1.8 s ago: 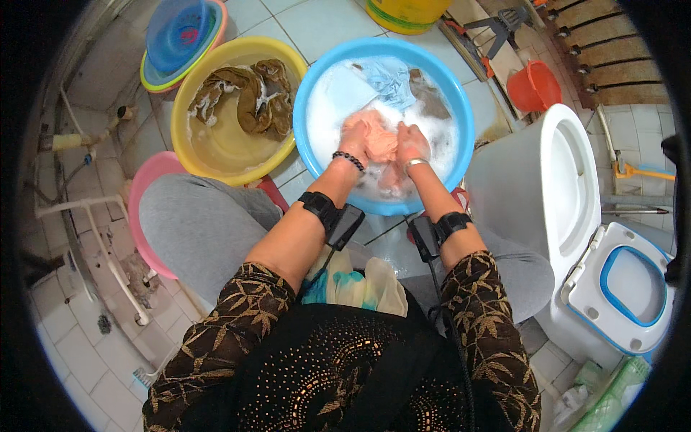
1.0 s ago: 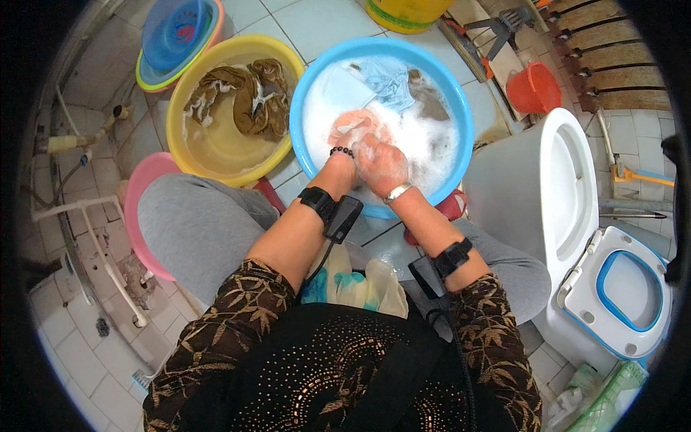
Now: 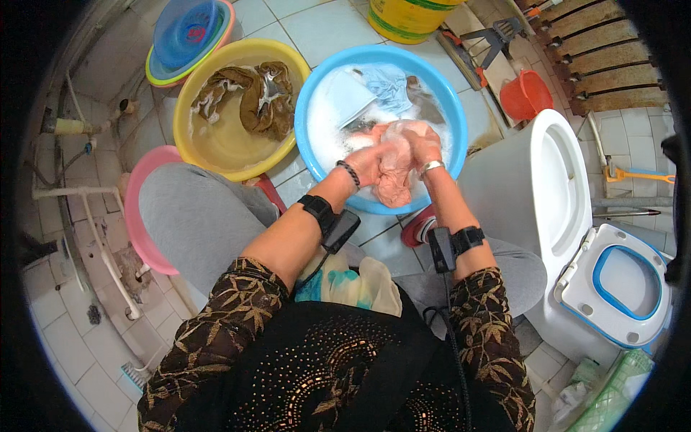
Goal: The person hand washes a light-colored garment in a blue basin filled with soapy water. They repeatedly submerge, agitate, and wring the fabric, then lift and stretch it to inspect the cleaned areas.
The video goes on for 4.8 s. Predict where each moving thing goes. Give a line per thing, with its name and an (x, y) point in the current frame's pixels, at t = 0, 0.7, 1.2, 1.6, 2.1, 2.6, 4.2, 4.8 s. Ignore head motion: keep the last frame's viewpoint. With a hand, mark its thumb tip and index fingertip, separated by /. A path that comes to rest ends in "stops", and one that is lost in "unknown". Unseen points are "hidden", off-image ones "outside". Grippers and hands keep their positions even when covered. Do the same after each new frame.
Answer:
peach ruffled garment: (395, 167) (393, 162) (401, 169) (382, 158) (368, 152) (397, 162) (403, 156) (393, 146)
left hand: (394, 139)/(405, 147) (397, 138)/(397, 138) (426, 147)/(426, 142) (375, 124)/(392, 135) (394, 143)/(395, 149) (400, 139)/(404, 142) (402, 113)/(410, 118) (379, 109)/(395, 115)
right hand: (405, 129)/(407, 127) (391, 130)/(387, 145) (415, 126)/(395, 130) (391, 139)/(393, 131) (376, 143)/(381, 146) (407, 127)/(394, 130) (422, 109)/(402, 114) (423, 133)/(422, 130)

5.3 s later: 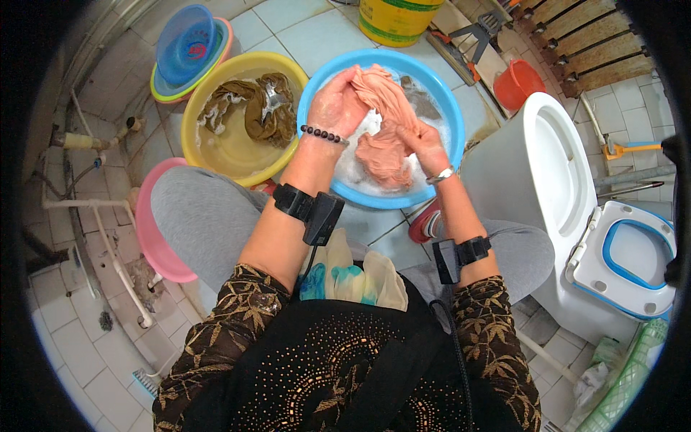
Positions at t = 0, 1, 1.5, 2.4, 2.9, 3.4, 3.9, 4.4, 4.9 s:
peach ruffled garment: (385, 124) (382, 154) (385, 156) (381, 116) (405, 112) (394, 121) (382, 131) (371, 144) (394, 150)
left hand: (352, 67)/(374, 66) (382, 111)/(395, 117) (384, 120)/(394, 120) (366, 68)/(364, 67) (358, 88)/(372, 83) (368, 100)/(372, 99) (358, 96)/(378, 103) (387, 138)/(392, 143) (393, 123)/(400, 127)
right hand: (398, 127)/(394, 125) (378, 127)/(387, 131) (383, 126)/(389, 131) (400, 137)/(391, 128) (450, 97)/(454, 84) (433, 115)/(429, 103) (402, 108)/(406, 91) (370, 130)/(375, 138) (407, 115)/(399, 119)

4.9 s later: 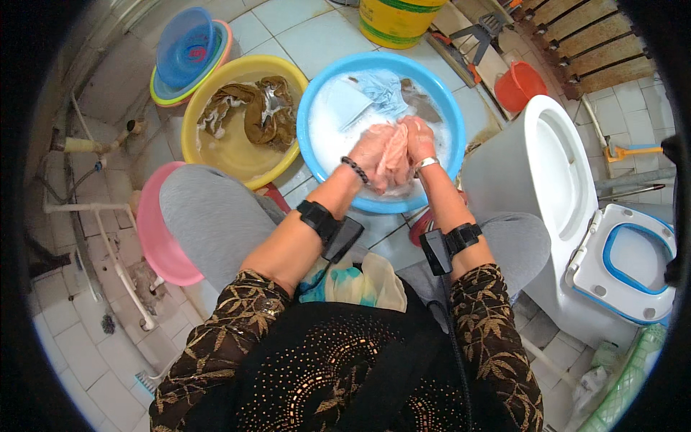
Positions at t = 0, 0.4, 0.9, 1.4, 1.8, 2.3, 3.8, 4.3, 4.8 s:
peach ruffled garment: (394, 154) (366, 144) (391, 169) (390, 155) (384, 146) (383, 132) (383, 144) (422, 111) (404, 103)
left hand: (393, 128)/(400, 132) (364, 111)/(374, 116) (393, 142)/(396, 148) (391, 121)/(396, 125) (380, 113)/(380, 111) (352, 98)/(368, 97) (386, 82)/(395, 70) (399, 131)/(410, 108) (334, 74)/(345, 64)
right hand: (407, 119)/(399, 123) (371, 135)/(371, 131) (390, 134)/(392, 145) (416, 107)/(406, 119) (403, 127)/(399, 113) (425, 113)/(419, 109) (384, 117)/(388, 91) (463, 68)/(431, 54) (486, 82)/(471, 64)

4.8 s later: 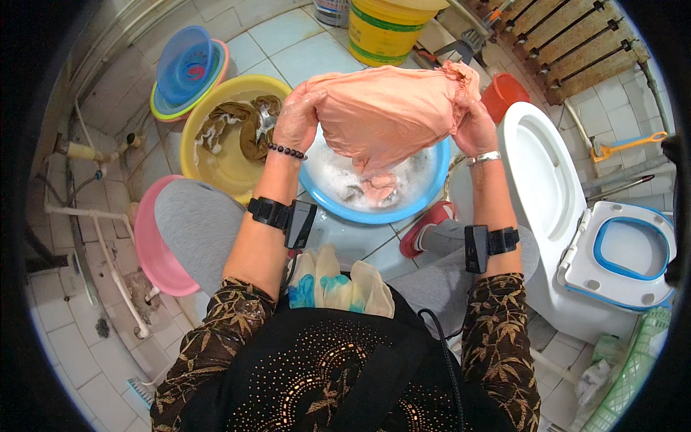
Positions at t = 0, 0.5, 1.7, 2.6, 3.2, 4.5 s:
peach ruffled garment: (385, 116) (386, 136) (370, 116) (350, 133) (353, 143) (325, 109)
left hand: (322, 91)/(332, 81) (381, 118)/(385, 113) (309, 62)/(318, 61) (323, 78)/(335, 79) (360, 97)/(349, 98) (248, 6)/(270, 4)
right hand: (461, 92)/(448, 76) (413, 104)/(392, 105) (451, 95)/(437, 79) (383, 157)/(374, 139) (370, 134)/(362, 126) (386, 163)/(386, 169)

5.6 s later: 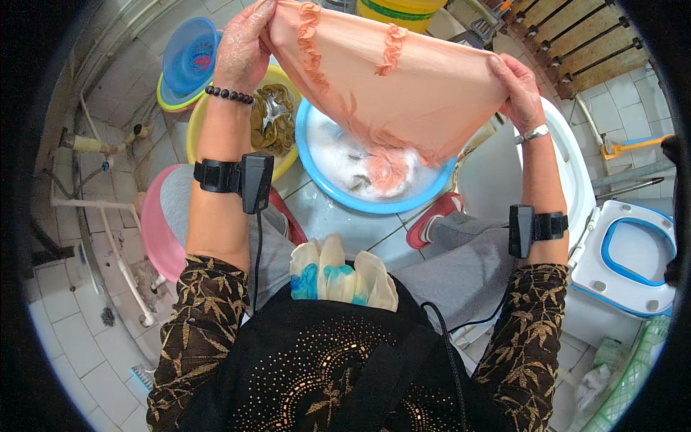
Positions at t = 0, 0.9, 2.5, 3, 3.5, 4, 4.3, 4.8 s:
peach ruffled garment: (391, 89) (382, 152) (380, 114) (380, 117) (392, 69) (364, 141) (369, 164) (368, 169)
left hand: (260, 5)/outside (330, 161)/(321, 157) (310, 66)/(300, 71) (317, 84)/(316, 82) outside (325, 101)/(319, 107) (314, 158)/(308, 158) (322, 172)/(308, 161)
right hand: (491, 59)/(487, 66) (456, 137)/(455, 140) (468, 105)/(462, 110) (474, 108)/(471, 96) (513, 52)/(501, 51) (423, 154)/(413, 151) (399, 186)/(397, 177) (401, 179)/(404, 171)

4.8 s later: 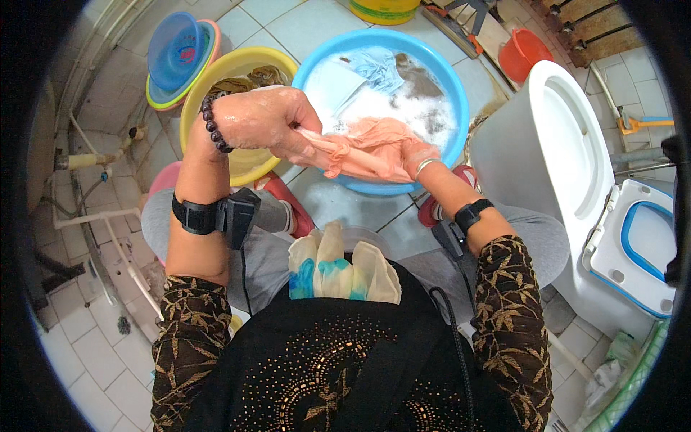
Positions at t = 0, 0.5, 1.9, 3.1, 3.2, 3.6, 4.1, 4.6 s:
peach ruffled garment: (369, 149) (393, 110) (394, 169) (363, 147) (365, 144) (373, 148) (387, 134) (388, 117)
left hand: (312, 162)/(295, 151) (297, 160)/(286, 148) (345, 227)/(360, 219) (258, 142)/(262, 134) (248, 140)/(256, 133) (263, 159)/(264, 148) (272, 173)/(280, 163) (254, 115)/(260, 109)
right hand: (408, 155)/(411, 146) (465, 62)/(457, 58) (431, 144)/(424, 141) (429, 152)/(437, 149) (438, 150)/(448, 147) (448, 139)/(454, 129) (478, 86)/(480, 86) (556, 59)/(551, 52)

